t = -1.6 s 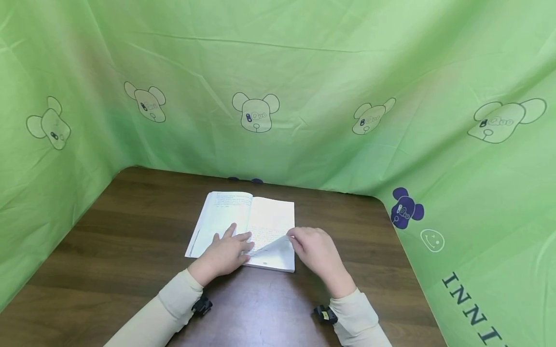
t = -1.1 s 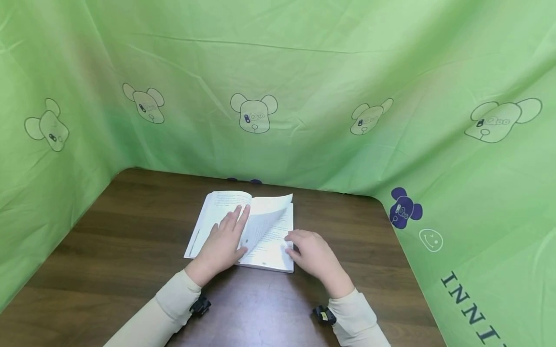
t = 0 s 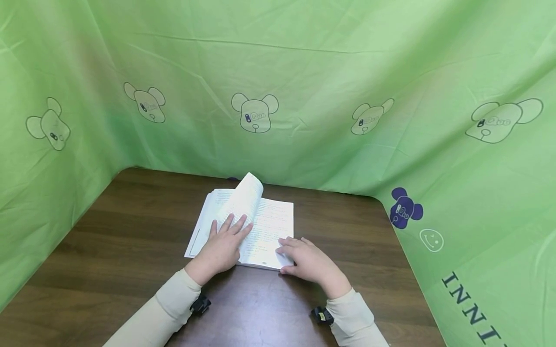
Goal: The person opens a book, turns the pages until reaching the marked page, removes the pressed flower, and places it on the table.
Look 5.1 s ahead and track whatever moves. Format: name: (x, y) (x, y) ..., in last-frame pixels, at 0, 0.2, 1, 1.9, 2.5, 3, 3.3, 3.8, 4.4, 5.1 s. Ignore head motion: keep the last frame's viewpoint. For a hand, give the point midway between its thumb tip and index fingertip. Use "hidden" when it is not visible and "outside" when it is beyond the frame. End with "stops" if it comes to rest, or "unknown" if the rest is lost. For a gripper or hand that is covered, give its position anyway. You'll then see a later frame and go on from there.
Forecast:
left hand: (258, 235) (255, 239) (256, 240) (262, 248) (267, 256) (266, 253) (264, 244) (260, 226) (260, 230) (260, 240)
right hand: (294, 261) (294, 261) (294, 263) (297, 262) (298, 251) (299, 235) (304, 231) (293, 258) stops

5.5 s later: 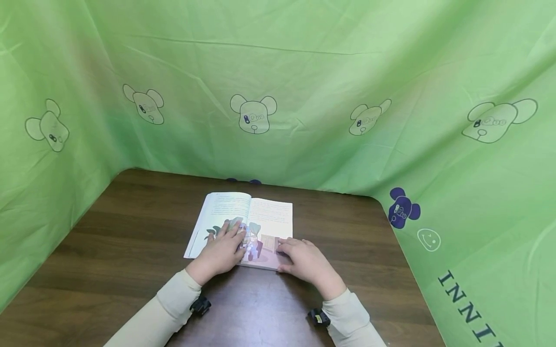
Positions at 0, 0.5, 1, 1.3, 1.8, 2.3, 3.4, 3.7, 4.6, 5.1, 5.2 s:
left hand: (259, 240) (259, 243) (259, 242) (260, 243) (266, 250) (270, 256) (262, 228) (260, 231) (257, 243) stops
right hand: (292, 259) (292, 260) (293, 259) (294, 261) (299, 261) (297, 248) (293, 254) (292, 261) stops

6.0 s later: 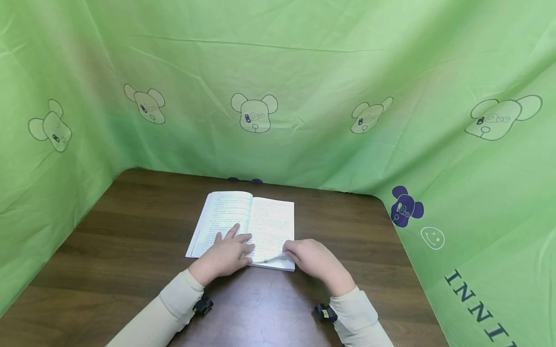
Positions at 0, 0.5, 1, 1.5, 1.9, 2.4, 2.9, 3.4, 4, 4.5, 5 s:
left hand: (268, 254) (269, 255) (266, 244) (260, 223) (259, 226) (255, 238) (256, 239) (256, 240) (258, 241) (260, 243) (268, 254)
right hand: (301, 254) (299, 246) (306, 226) (294, 250) (294, 256) (293, 257) (293, 257) (293, 258) (297, 260) (301, 258) (296, 246)

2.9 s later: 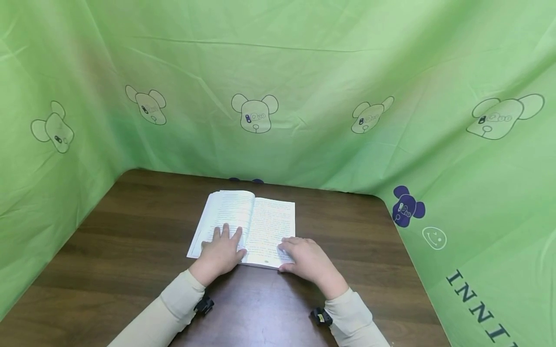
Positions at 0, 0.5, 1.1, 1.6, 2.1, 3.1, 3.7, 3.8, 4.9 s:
left hand: (257, 240) (257, 240) (259, 241) (261, 243) (269, 254) (261, 224) (262, 228) (259, 229) (259, 241)
right hand: (294, 258) (294, 258) (298, 261) (301, 258) (297, 247) (297, 242) (293, 256) stops

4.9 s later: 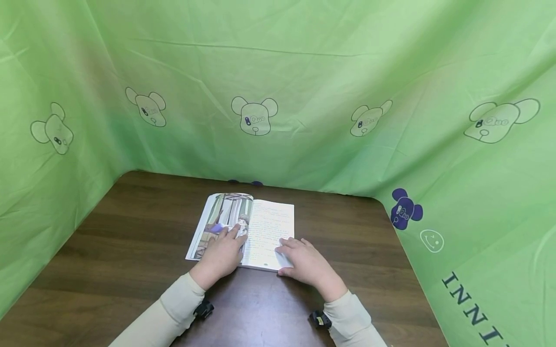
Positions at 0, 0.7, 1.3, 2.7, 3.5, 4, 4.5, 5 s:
right hand: (292, 261) (293, 261) (294, 261) (296, 242) (297, 249) (298, 256) stops

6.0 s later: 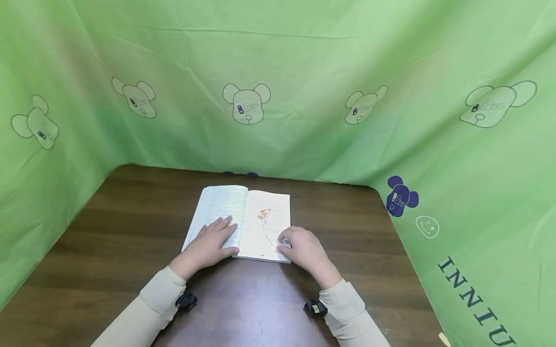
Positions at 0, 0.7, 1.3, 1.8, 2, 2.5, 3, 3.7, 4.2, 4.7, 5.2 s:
orange pressed flower: (265, 222) (265, 222) (265, 222) (265, 222) (265, 222) (265, 221) (259, 221) (259, 218) (268, 211) (277, 213) (296, 209)
left hand: (252, 237) (244, 240) stops
right hand: (294, 244) (290, 239) (287, 245) (286, 244) (286, 244) (286, 243) (287, 241) (289, 238) (298, 233) (310, 233) (324, 230)

